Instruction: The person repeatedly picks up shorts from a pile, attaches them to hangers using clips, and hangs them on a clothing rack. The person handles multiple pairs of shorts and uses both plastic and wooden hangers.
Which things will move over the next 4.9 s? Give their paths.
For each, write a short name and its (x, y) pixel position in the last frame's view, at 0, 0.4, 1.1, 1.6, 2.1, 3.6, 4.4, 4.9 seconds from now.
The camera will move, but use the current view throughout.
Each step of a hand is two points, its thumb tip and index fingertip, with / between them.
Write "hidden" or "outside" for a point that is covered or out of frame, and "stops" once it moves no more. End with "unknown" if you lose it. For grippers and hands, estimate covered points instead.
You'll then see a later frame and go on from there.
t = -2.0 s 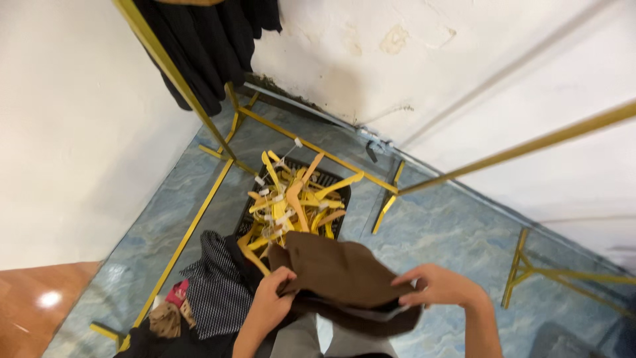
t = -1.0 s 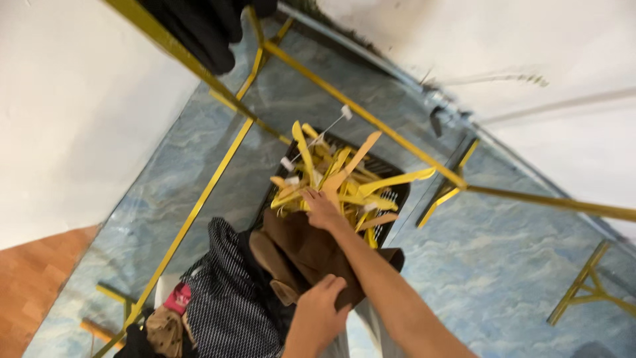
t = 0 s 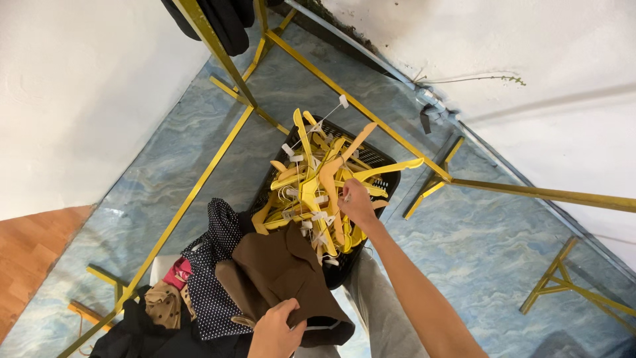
dark brown shorts: (283, 280) (292, 266) (295, 264) (287, 264) (289, 263) (293, 262) (291, 254) (292, 259)
left hand: (302, 324)/(294, 312) (305, 274)/(296, 267) (292, 289)/(289, 295) (280, 291)/(275, 299) (289, 291)/(283, 297) (308, 289)/(299, 288) (312, 272)/(303, 266) (307, 282)/(297, 276)
right hand: (338, 201)/(346, 196) (320, 207)/(317, 194) (333, 224)/(325, 213) (328, 194)/(324, 188) (332, 205)/(327, 194) (331, 222)/(334, 221) (324, 225)/(330, 225) (347, 225)/(354, 223)

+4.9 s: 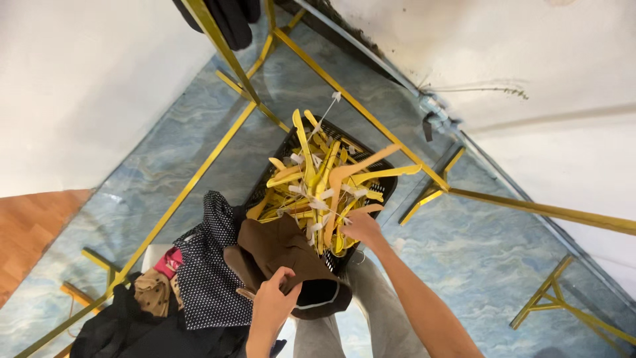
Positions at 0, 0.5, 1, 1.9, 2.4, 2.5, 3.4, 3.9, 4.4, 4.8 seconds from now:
dark brown shorts: (288, 261) (285, 276) (307, 316) outside outside outside (491, 318) outside outside (467, 342)
white clip hanger: (343, 221) (339, 217) (385, 206) outside (364, 296) (357, 287) (467, 178) outside outside outside
left hand: (301, 283)/(292, 277) (299, 292)/(289, 281) (266, 271)/(261, 257) outside (302, 249)/(335, 256) (289, 217)/(324, 232) (486, 177)/(472, 189) (472, 263)/(499, 214) outside/(423, 345) (357, 269)/(367, 246)
right hand: (343, 229)/(350, 227) (338, 221)/(345, 222) (379, 202)/(382, 228) outside outside/(456, 331) outside/(488, 327) outside (596, 224)/outside (605, 251)/outside outside

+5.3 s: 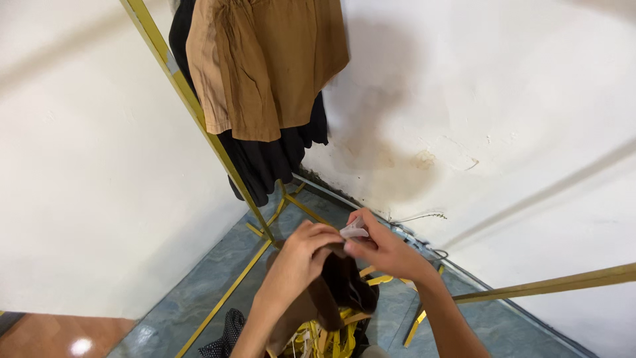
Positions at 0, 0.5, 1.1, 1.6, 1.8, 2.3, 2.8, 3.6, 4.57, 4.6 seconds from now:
dark brown shorts: (330, 290) (349, 244) (320, 280) (311, 288) (304, 301) (292, 335) (293, 320) (286, 316) outside outside
white clip hanger: (373, 241) (387, 186) (383, 207) (363, 246) (357, 256) (341, 271) (340, 272) (321, 268) (218, 284) (220, 292)
left hand: (332, 251)/(341, 239) (326, 207)/(327, 200) (326, 213)/(327, 209) (316, 231)/(315, 223) (314, 243)/(316, 235) (299, 261)/(305, 253) (298, 256)/(301, 248) (257, 249)/(260, 235) (211, 303)/(182, 281) (235, 309)/(214, 281)
right hand: (348, 239)/(346, 228) (370, 187)/(361, 174) (361, 204)/(364, 191) (341, 224)/(347, 221) (334, 238)/(340, 232) (327, 258)/(333, 251) (329, 250)/(331, 242) (290, 307)/(303, 294) (277, 302)/(278, 294) (267, 305)/(270, 297)

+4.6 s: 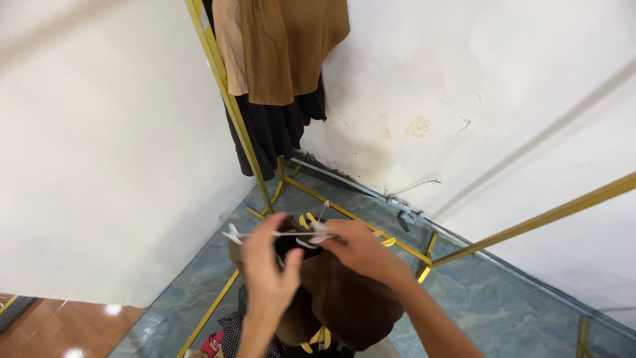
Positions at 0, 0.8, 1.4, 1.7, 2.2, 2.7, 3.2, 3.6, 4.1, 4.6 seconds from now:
dark brown shorts: (336, 290) (347, 238) (370, 234) (377, 226) (373, 217) (365, 241) (348, 257) (346, 273) (341, 274) (338, 276)
white clip hanger: (273, 235) (286, 257) (312, 227) (315, 219) (313, 216) (311, 241) (298, 259) (288, 273) (283, 260) (298, 246)
left hand: (290, 248)/(272, 220) (327, 230)/(322, 210) (345, 200)/(342, 188) (341, 194)/(337, 182) (347, 196)/(344, 184) (337, 210)/(336, 202) (325, 226)/(325, 217) (315, 233)/(314, 227) (295, 224)/(301, 229) (303, 205)/(305, 233)
right hand: (319, 242)/(319, 236) (355, 223)/(354, 215) (361, 194)/(360, 190) (365, 195)/(363, 189) (364, 192)/(362, 190) (358, 205)/(357, 198) (344, 219)/(343, 216) (346, 241)/(343, 232) (328, 254)/(325, 246) (331, 240)/(330, 231)

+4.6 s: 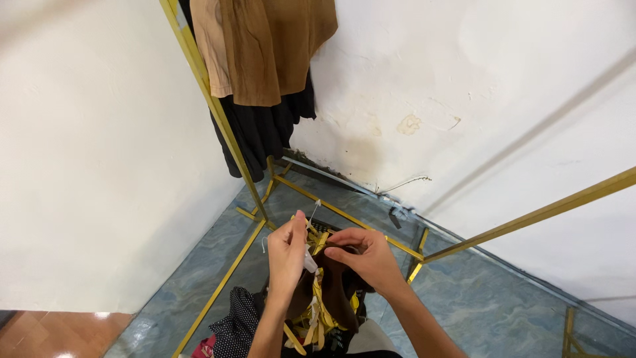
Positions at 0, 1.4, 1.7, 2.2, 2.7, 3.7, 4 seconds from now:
dark brown shorts: (336, 288) (350, 257) (348, 251) (349, 239) (351, 245) (367, 234) (369, 244)
white clip hanger: (293, 259) (287, 242) (284, 239) (286, 232) (288, 225) (303, 216) (305, 218)
left hand: (298, 216)/(301, 244) (298, 181)/(295, 208) (302, 181)/(307, 205) (308, 176)/(312, 199) (306, 168)/(312, 193) (334, 153)/(331, 182) (349, 158)/(344, 184)
right hand: (328, 252)/(327, 242) (336, 226)/(335, 217) (336, 225)/(333, 216) (337, 216)/(334, 208) (338, 210)/(336, 204) (358, 203)/(358, 195) (356, 201)/(356, 195)

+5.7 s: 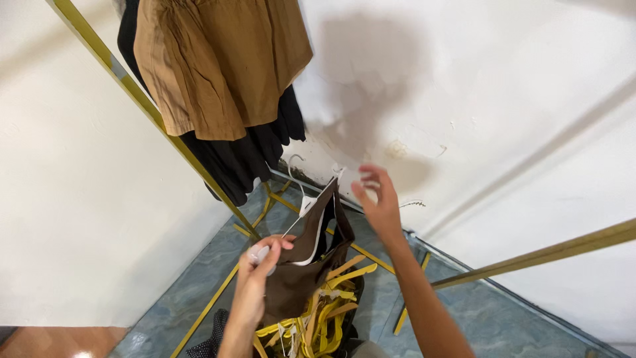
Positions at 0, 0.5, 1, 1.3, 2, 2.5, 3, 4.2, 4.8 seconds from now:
dark brown shorts: (303, 264) (272, 323) (262, 260) (265, 197) (244, 59) (246, 64) (248, 73) (244, 58) (244, 58)
white clip hanger: (306, 206) (279, 233) (261, 170) (259, 115) outside outside stops
left hand: (276, 246)/(288, 249) (225, 270)/(233, 265) (193, 210)/(204, 197) (185, 136)/(198, 131) outside (168, 5)/(175, 16) (196, 44)/(187, 42) (253, 208)/(244, 190) (261, 124)/(259, 101)
right hand: (355, 184)/(360, 168) (330, 212)/(328, 217) (324, 145)/(319, 144) (321, 103)/(317, 102) outside (279, 47)/(295, 37) (280, 77)/(300, 61) (266, 137)/(270, 132) (296, 119)/(305, 116)

